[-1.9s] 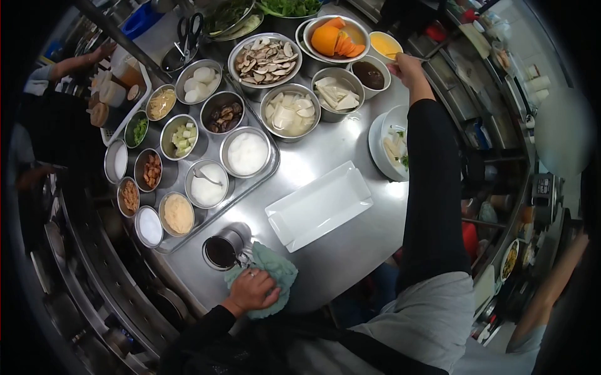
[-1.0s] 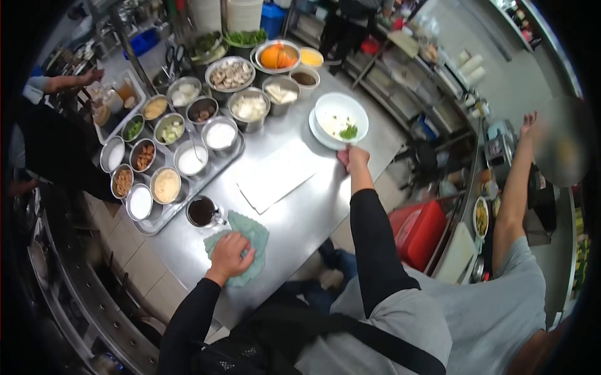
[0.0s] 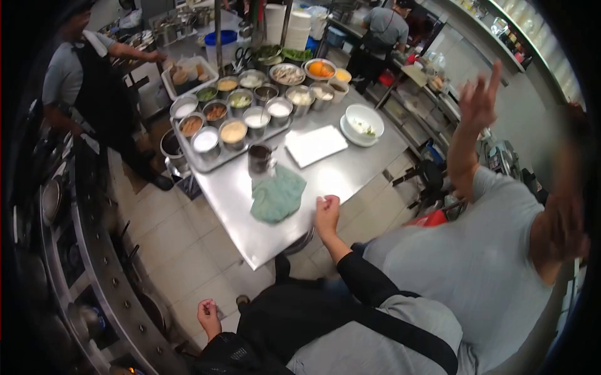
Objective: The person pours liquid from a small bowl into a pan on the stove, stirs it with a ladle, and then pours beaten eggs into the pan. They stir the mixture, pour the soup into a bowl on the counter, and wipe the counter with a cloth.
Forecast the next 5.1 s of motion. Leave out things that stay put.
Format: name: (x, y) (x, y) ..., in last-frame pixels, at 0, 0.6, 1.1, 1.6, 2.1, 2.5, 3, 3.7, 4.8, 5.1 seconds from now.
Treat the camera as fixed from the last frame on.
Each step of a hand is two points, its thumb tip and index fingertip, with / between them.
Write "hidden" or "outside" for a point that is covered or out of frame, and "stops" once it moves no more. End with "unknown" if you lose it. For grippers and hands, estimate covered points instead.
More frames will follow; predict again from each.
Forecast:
green cloth: (278, 194) (276, 195) (290, 198) (225, 222) (267, 202) (274, 203) stops
frying pan with black handle: hidden outside outside outside outside outside outside outside (130, 349) (122, 299)
long metal ladle: hidden outside outside outside outside outside outside outside (139, 373) (154, 342)
left hand: (213, 298)/(212, 298) (210, 345)/(208, 343) (223, 342)/(223, 341) (217, 339)/(217, 337) (213, 361)/(220, 363) outside outside outside outside outside
right hand: (319, 196)/(324, 197) (276, 208)/(282, 192) (287, 207)/(292, 192) (228, 212)/(226, 203) (264, 213)/(267, 192) (177, 322)/(170, 313) outside outside (163, 371)/(162, 362) (194, 343)/(197, 332)

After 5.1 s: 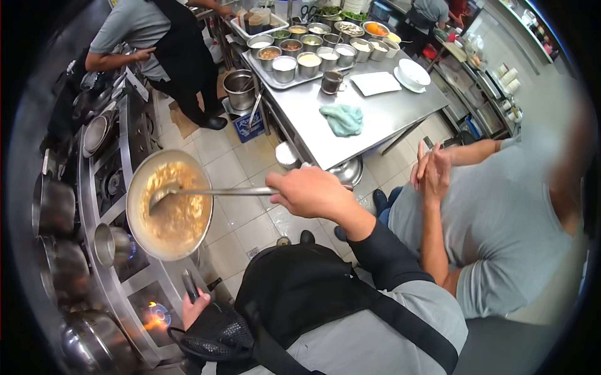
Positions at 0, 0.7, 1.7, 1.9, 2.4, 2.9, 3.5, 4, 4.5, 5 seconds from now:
frying pan with black handle: (170, 205) (321, 43) (407, 38) (409, 40) (410, 41) (412, 38) (413, 38) (414, 38) (418, 42) (420, 39)
long metal ladle: (230, 191) (374, 28) (436, 40) (439, 41) (439, 44) (446, 38) (447, 48) (447, 52) stops
left hand: (205, 291)/(200, 291) (285, 84)/(278, 81) (391, 60)/(387, 57) (393, 61)/(389, 57) (392, 61)/(388, 58) (393, 59)/(389, 56) stops
right hand: (277, 197)/(283, 185) (415, 70)/(419, 68) (453, 60)/(455, 62) (453, 61)/(455, 63) (453, 64)/(456, 64) (458, 60)/(460, 58) (461, 71)/(463, 69) (460, 74)/(462, 73) (465, 82)/(466, 79) (460, 80)/(461, 78)

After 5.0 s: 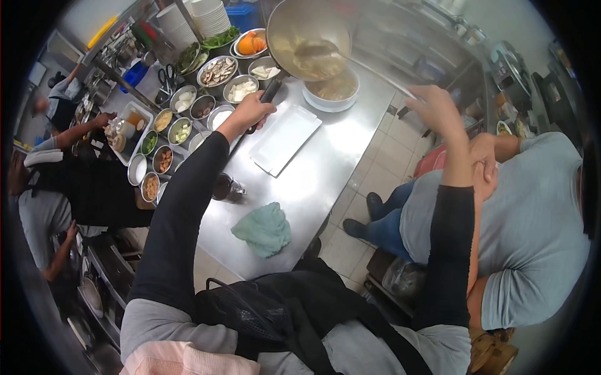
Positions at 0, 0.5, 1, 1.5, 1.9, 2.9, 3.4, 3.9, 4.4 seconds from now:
frying pan with black handle: (309, 39) (308, 39) (315, 39) (320, 42) (322, 43) (321, 39) (302, 35) (224, 102) outside
long metal ladle: (366, 69) (362, 59) (370, 59) (381, 72) (376, 87) (393, 108) (407, 118) (252, 260) outside
left hand: (276, 106)/(271, 103) (271, 108)/(269, 103) (273, 108)/(271, 98) (274, 108)/(271, 96) (273, 106)/(270, 93) (277, 100)/(274, 94) (286, 98)/(280, 99) (227, 250)/(219, 245) outside
right hand: (408, 95)/(408, 83) (401, 98)/(402, 83) (394, 99)/(397, 85) (405, 111)/(408, 97) (410, 126)/(410, 110) (422, 162)/(425, 144) (405, 177)/(404, 172) (324, 324)/(334, 311) outside

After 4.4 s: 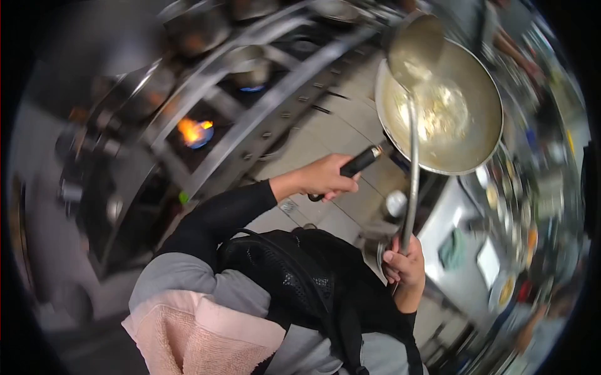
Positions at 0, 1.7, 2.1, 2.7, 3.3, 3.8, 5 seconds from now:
frying pan with black handle: (439, 107) hidden hidden (112, 217) (111, 223) stops
long metal ladle: (413, 155) hidden hidden (84, 223) (76, 211) (77, 210) (82, 207)

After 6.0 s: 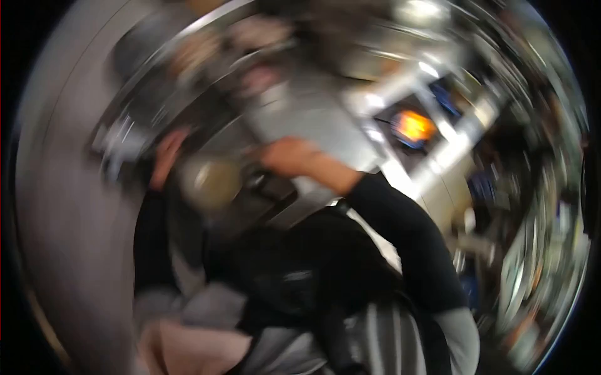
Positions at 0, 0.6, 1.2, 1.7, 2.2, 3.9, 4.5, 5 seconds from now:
long metal ladle: (239, 150) (204, 157) (222, 177) hidden hidden (467, 228) (526, 110) outside
left hand: (180, 135)/(186, 128) (161, 143)/(164, 136) (172, 155)/(171, 146) unknown
right hand: (272, 158)/(249, 149) (255, 164)/(235, 151) (259, 183)/(252, 183) unknown

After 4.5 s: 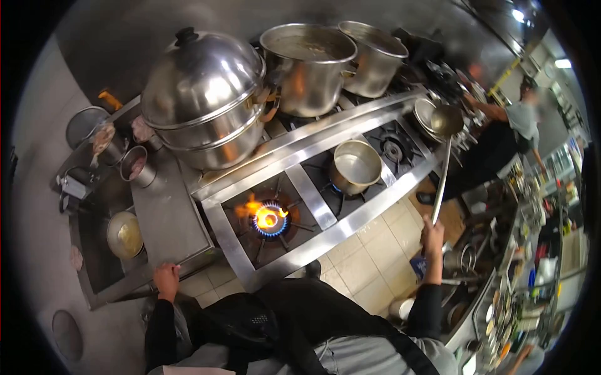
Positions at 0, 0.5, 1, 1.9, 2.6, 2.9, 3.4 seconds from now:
long metal ladle: (443, 173) (344, 33) hidden hidden hidden hidden hidden
stove burner knob: hidden hidden hidden (322, 255) (341, 265) (349, 269) (349, 269)
left hand: (177, 266)/(174, 268) (246, 327)/(237, 324) (258, 346)/(254, 344) (257, 353)/(249, 349) (238, 291)/(236, 286) (251, 255)/(251, 252) (301, 306)/(301, 304)
right hand: (426, 214)/(427, 225) (364, 54)/(363, 46) (361, 91)/(358, 92) (316, 250)/(307, 253) (351, 262)/(349, 267) (382, 321)/(380, 323) outside

